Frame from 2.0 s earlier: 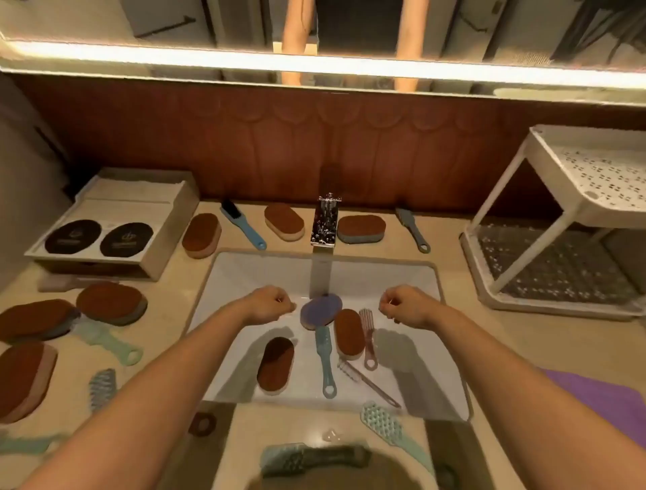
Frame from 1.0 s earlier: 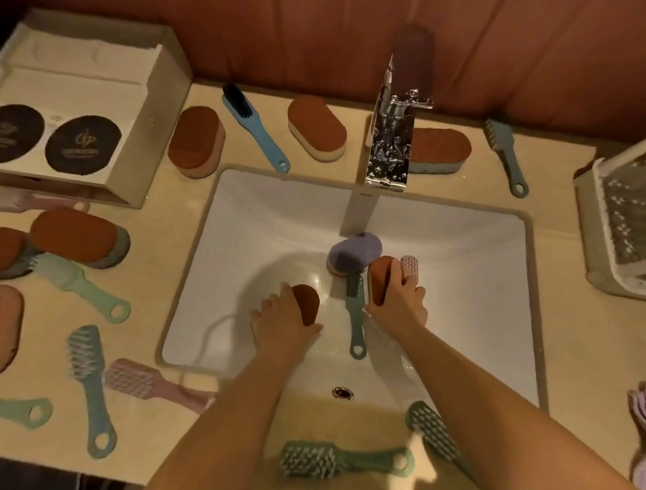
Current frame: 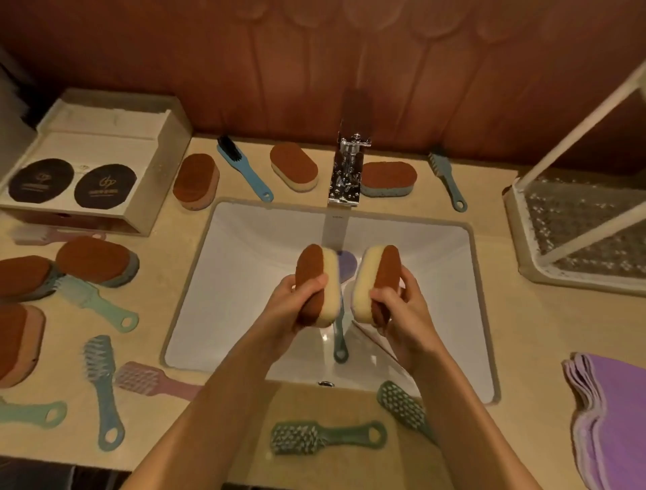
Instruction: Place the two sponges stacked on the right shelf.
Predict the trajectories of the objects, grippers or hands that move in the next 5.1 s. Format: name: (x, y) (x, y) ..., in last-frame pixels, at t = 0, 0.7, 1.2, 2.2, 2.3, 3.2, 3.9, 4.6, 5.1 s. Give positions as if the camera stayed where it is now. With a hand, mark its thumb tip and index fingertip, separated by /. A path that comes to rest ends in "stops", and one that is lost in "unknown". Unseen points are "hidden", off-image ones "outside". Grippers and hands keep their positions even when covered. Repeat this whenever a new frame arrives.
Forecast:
yellow and brown oval sponge: (317, 286) (362, 277) (368, 278) (413, 247) (408, 247) (643, 48) outside outside outside
yellow and brown oval sponge: (376, 285) (396, 274) (402, 267) (399, 281) (399, 280) (584, 125) outside outside outside
left hand: (326, 276)/(319, 277) (360, 268)/(361, 253) (375, 271)/(369, 249) (406, 250)/(385, 222) (393, 241)/(378, 232) (632, 8)/(574, 76) outside outside outside
right hand: (368, 291)/(387, 262) (393, 275)/(430, 242) (410, 266)/(433, 248) (441, 236)/(437, 228) (437, 239)/(437, 231) outside outside outside outside

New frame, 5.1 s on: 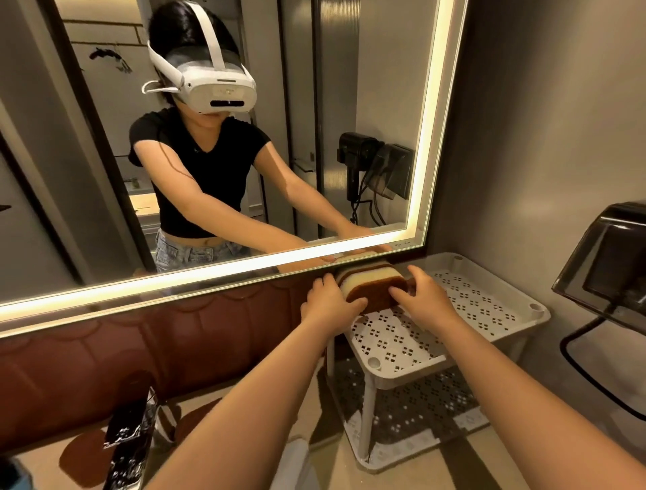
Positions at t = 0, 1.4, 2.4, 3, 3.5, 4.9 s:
yellow and brown oval sponge: (89, 457) (89, 457) (95, 456) outside outside outside
blue and brown oval sponge: (197, 419) (197, 419) (205, 419) outside outside outside
left hand: (365, 298)/(335, 275) outside/(48, 478) (94, 478)/(98, 422) outside outside outside
right hand: (390, 286)/(406, 262) (186, 455)/(193, 428) (202, 442)/(218, 400) outside outside outside

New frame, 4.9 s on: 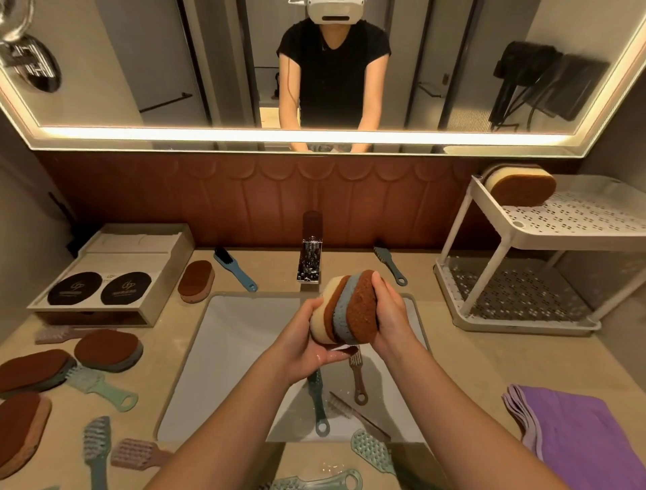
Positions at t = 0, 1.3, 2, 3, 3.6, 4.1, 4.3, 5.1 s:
yellow and brown oval sponge: (327, 311) (351, 264) (388, 217) (538, 180) (532, 186) stops
blue and brown oval sponge: (356, 307) (360, 301) (389, 252) (530, 215) (520, 218) (555, 214) stops
left hand: (330, 300)/(352, 312) (362, 285)/(367, 264) (393, 247)/(379, 210) (547, 202)/(522, 169) (532, 207)/(511, 167) (551, 199)/(536, 157) (501, 198)/(478, 179) (276, 320)/(274, 313)
right hand: (371, 274)/(361, 276) (369, 248)/(361, 258) (413, 210)/(399, 228) (568, 175)/(561, 179) (552, 177)/(543, 189) (549, 164)/(570, 149) (515, 161)/(516, 154) (328, 324)/(329, 320)

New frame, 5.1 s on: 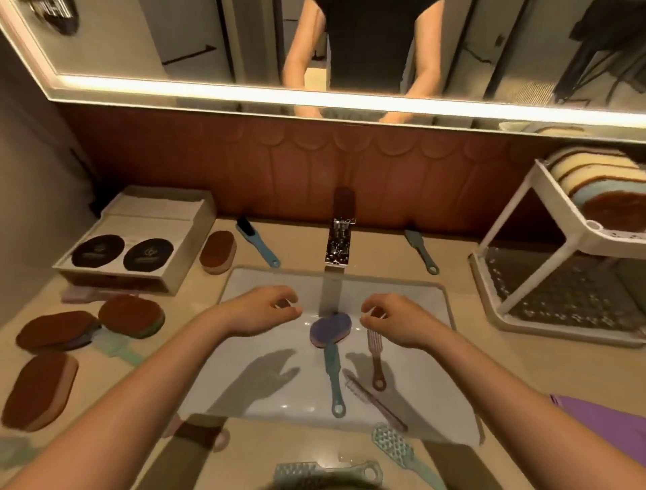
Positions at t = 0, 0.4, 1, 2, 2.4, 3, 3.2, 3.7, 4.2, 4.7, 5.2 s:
pink oval sponge with purple and brown faces: (330, 328) (330, 328) (333, 327) (284, 330) (275, 301) (291, 299) (301, 293) (331, 332) (357, 334) (361, 327) (342, 307)
pink and brown oval sponge: (218, 252) (218, 252) (218, 252) (218, 252) (218, 252) (218, 253) (228, 258) (287, 334) (328, 337) (335, 329) (320, 319)
left hand: (304, 308)/(301, 299) (267, 329)/(263, 333) (287, 341)/(290, 347) (272, 319)/(267, 310) (231, 256)/(226, 255) (232, 249)/(200, 251) (236, 249)/(224, 259) (294, 337)/(284, 333) (348, 352)/(331, 328) (354, 343)/(345, 318) (340, 309)/(343, 307)
right hand: (358, 315)/(359, 310) (340, 348)/(334, 334) (320, 336)/(315, 322) (295, 312)/(294, 315) (264, 288)/(273, 279) (285, 285)/(291, 268) (294, 278)/(304, 263) (324, 317)/(338, 302) (370, 311)/(373, 298) (363, 310)/(364, 292) (364, 324)/(363, 308)

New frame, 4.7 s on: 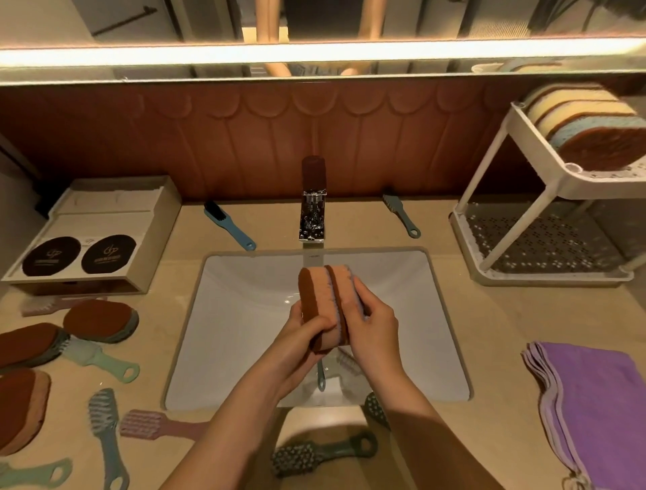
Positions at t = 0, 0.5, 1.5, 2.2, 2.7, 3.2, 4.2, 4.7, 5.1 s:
pink oval sponge with purple and brown faces: (344, 301) (325, 282) (368, 256) (448, 165) outside outside outside outside outside
pink and brown oval sponge: (318, 306) (304, 297) (369, 293) (450, 207) outside outside outside outside outside
left hand: (337, 320)/(327, 295) (319, 287)/(324, 283) (363, 266)/(342, 225) (435, 216)/(412, 163) (616, 99)/outside outside (632, 127)/(606, 73) (629, 129)/(604, 78) (630, 130)/(602, 81)
right hand: (342, 285)/(342, 266) (345, 299)/(343, 283) (380, 258)/(366, 255) (463, 183)/(443, 193) (611, 45)/(574, 78) outside outside outside outside

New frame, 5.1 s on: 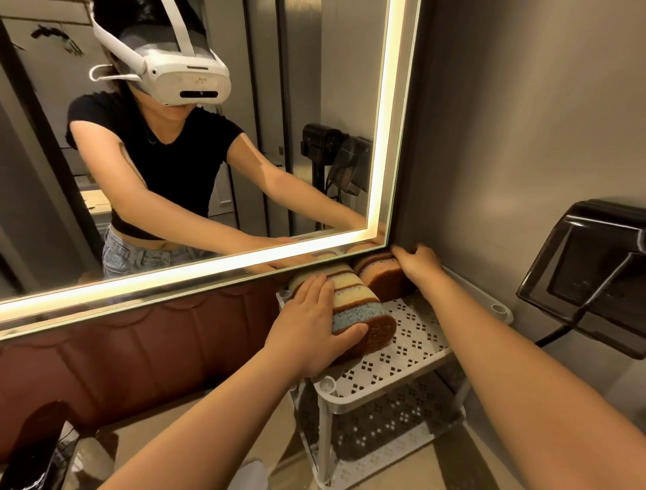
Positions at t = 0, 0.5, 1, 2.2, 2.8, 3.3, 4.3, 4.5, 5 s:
left hand: (366, 320)/(336, 269) (341, 326)/(317, 275) outside unknown
right hand: (392, 243)/(412, 246) (360, 279)/(361, 273) outside outside outside unknown

